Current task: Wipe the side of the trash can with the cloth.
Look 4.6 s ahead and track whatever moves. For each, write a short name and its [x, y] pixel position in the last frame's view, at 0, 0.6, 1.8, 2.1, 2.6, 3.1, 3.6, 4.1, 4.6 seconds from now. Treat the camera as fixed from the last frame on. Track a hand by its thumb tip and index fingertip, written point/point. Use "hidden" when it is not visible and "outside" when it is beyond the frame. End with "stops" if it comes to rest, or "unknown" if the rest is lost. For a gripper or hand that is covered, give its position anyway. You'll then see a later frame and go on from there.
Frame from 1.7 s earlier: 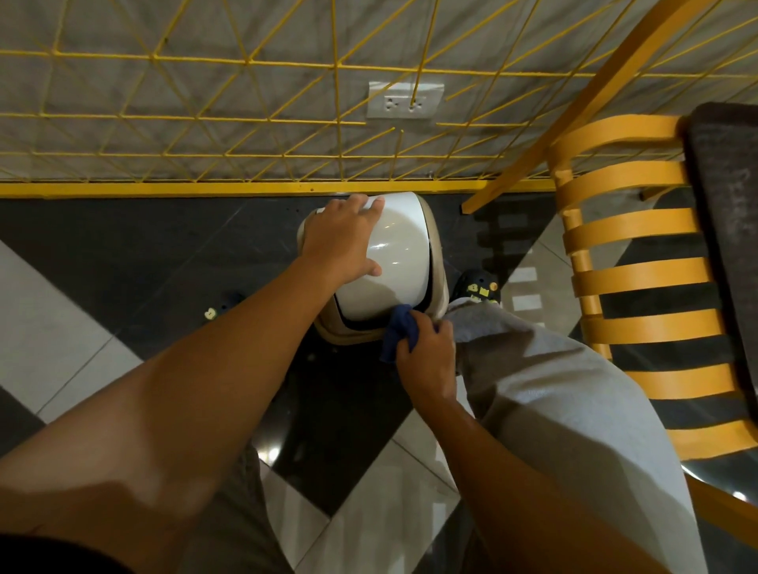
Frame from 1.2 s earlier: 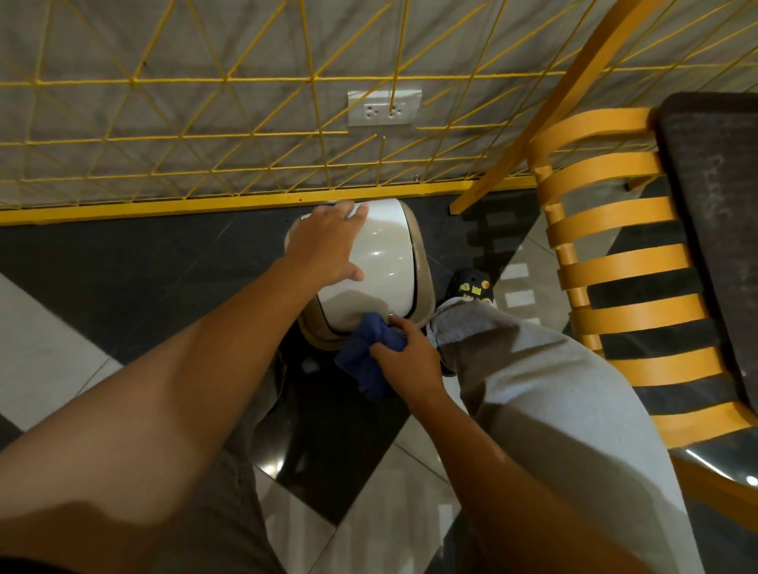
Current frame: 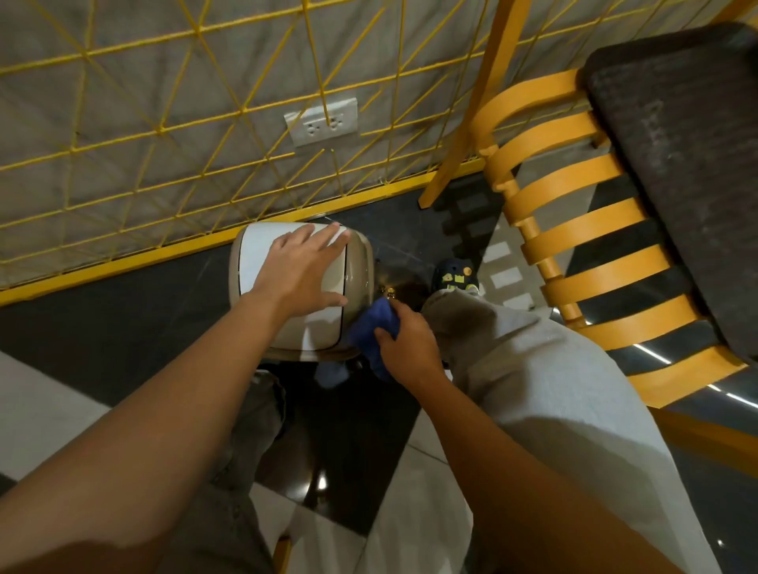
blue cloth: [373, 334] [376, 296] [373, 322] [375, 288] [374, 306] [369, 244] [362, 244] [358, 242] [373, 311]
right hand: [379, 326]/[388, 297] [375, 294]/[382, 271] [363, 326]/[382, 300] [363, 292]/[378, 265] [366, 305]/[380, 280] [366, 253]/[375, 227] [372, 248]/[369, 225] [369, 245]/[366, 224] [374, 305]/[380, 289]

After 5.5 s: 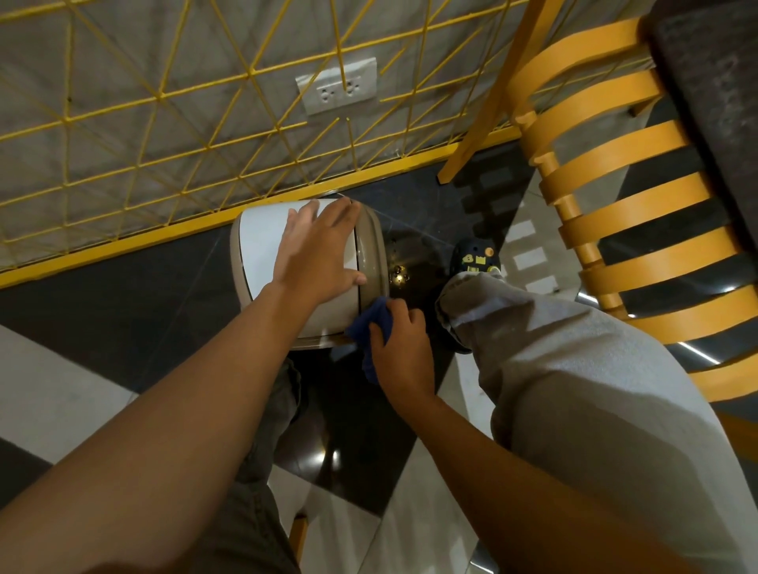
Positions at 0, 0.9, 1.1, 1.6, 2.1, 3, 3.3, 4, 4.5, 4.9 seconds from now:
beige trash can with white lid: [309, 272] [310, 272] [309, 273] [318, 279] [318, 283] [312, 282] [308, 277] [296, 282] stops
blue cloth: [371, 331] [374, 330] [359, 309] [398, 331] [378, 336] [392, 294] [413, 287] [384, 291] [380, 293] [353, 234]
left hand: [369, 275]/[356, 199] [368, 276]/[355, 198] [367, 275]/[356, 198] [362, 291]/[373, 215] [380, 286]/[366, 222] [373, 288]/[365, 223] [346, 321]/[371, 256] [387, 283]/[374, 248] [366, 261]/[368, 251] [314, 268]/[303, 230]
right hand: [375, 321]/[385, 297] [378, 329]/[382, 308] [361, 317]/[363, 292] [402, 317]/[420, 302] [368, 330]/[387, 311] [387, 287]/[403, 272] [419, 271]/[438, 268] [393, 269]/[392, 270] [381, 262]/[360, 259] [352, 228]/[369, 197]

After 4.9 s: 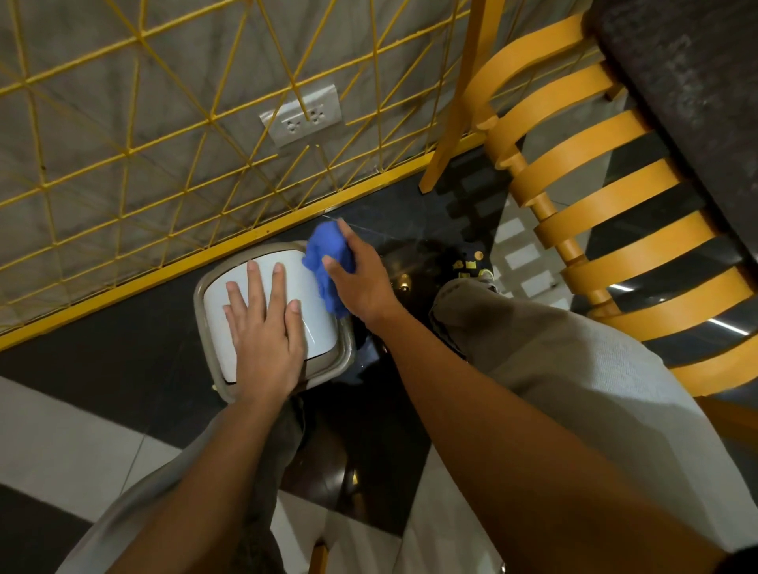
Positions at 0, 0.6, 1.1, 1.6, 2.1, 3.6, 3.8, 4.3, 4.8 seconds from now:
beige trash can with white lid: [274, 320] [267, 321] [267, 324] [264, 320] [258, 324] stops
blue cloth: [328, 260] [340, 306] [352, 331] [327, 255] [345, 287] [348, 313] [354, 349] [339, 283] [360, 252]
right hand: [325, 255]/[341, 221] [337, 301]/[334, 268] [346, 323]/[341, 305] [326, 257]/[327, 238] [334, 284]/[341, 265] [343, 312]/[350, 293] [348, 350]/[351, 328] [338, 280]/[335, 268] [360, 234]/[376, 221]

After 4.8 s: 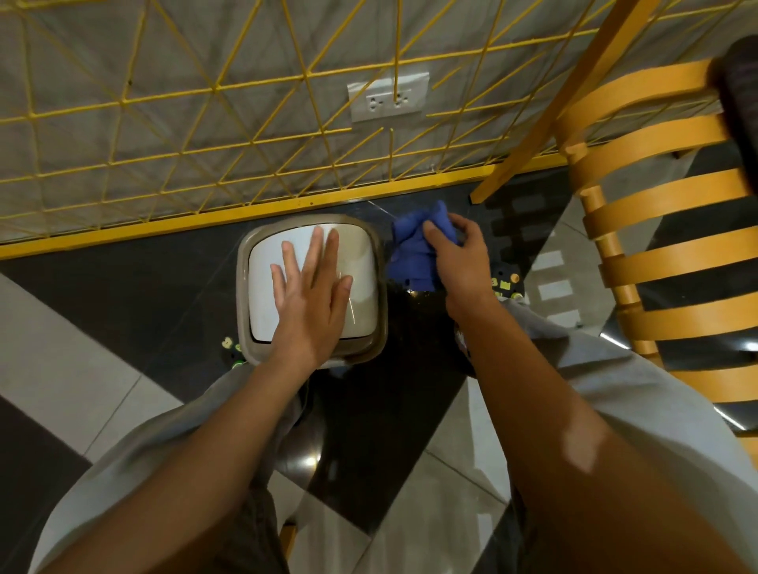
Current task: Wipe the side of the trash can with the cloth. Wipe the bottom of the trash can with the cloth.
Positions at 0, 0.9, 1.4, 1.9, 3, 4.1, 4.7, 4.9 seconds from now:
blue cloth: [419, 245] [361, 204] [390, 231] [386, 230] [303, 239] [303, 271] [288, 299] [267, 314]
left hand: [346, 275]/[332, 231] [368, 229]/[354, 176] [381, 234]/[391, 210] [372, 243]/[388, 219] [312, 260]/[293, 230] [319, 290]/[290, 254] [305, 322]/[273, 294] [293, 331]/[262, 309]
right hand: [427, 227]/[442, 218] [384, 280]/[390, 279] [302, 332]/[376, 275] [303, 331]/[376, 280] [307, 339]/[380, 291] [333, 265]/[366, 224] [331, 259]/[364, 225] [329, 259]/[364, 226]

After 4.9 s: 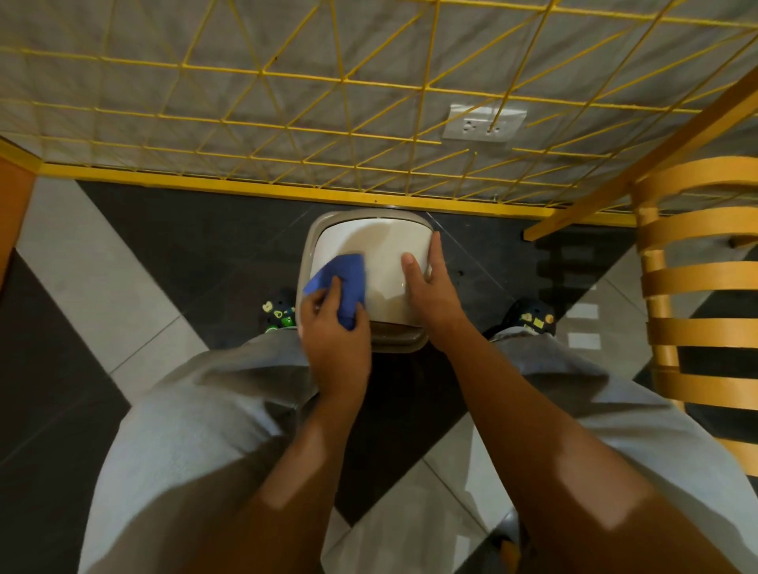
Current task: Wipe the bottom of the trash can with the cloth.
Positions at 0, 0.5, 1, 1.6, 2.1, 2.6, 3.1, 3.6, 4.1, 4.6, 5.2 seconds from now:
beige trash can with white lid: [367, 279] [370, 278] [368, 278] [374, 277] [369, 276] [381, 281] [381, 281] [376, 275] [388, 277] [400, 265] [405, 262]
blue cloth: [339, 284] [332, 258] [369, 232] [327, 237] [315, 265] [403, 243] [451, 283] [385, 384] [429, 343] [465, 263] [510, 236]
left hand: [358, 306]/[334, 279] [332, 276]/[325, 275] [373, 245]/[353, 221] [325, 251]/[324, 249] [313, 270]/[309, 268] [419, 264]/[395, 231] [366, 213]/[370, 197] [376, 210]/[376, 198] [343, 227]/[344, 212] [341, 260]/[347, 251] [348, 242]/[341, 228]
right hand: [403, 251]/[438, 231] [404, 251]/[439, 231] [404, 252]/[438, 230] [404, 252]/[437, 230] [406, 247]/[438, 228] [417, 226]/[391, 236] [485, 241]/[455, 260] [389, 348]/[382, 364] [434, 302]/[420, 311] [468, 229]/[459, 246] [530, 199]/[491, 209]

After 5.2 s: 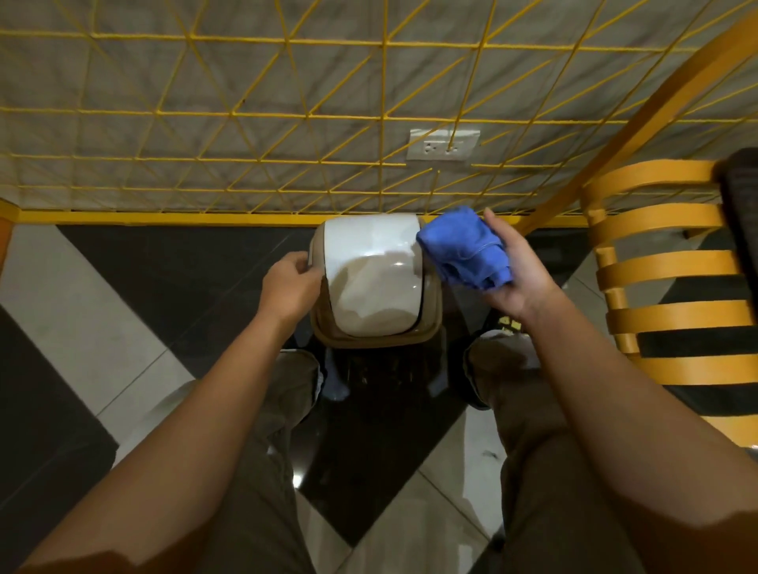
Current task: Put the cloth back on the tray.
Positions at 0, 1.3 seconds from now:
beige trash can with white lid: [375, 279] [491, 276]
blue cloth: [467, 247] outside
left hand: [320, 266]/[313, 253] outside
right hand: [480, 213]/[448, 224] outside

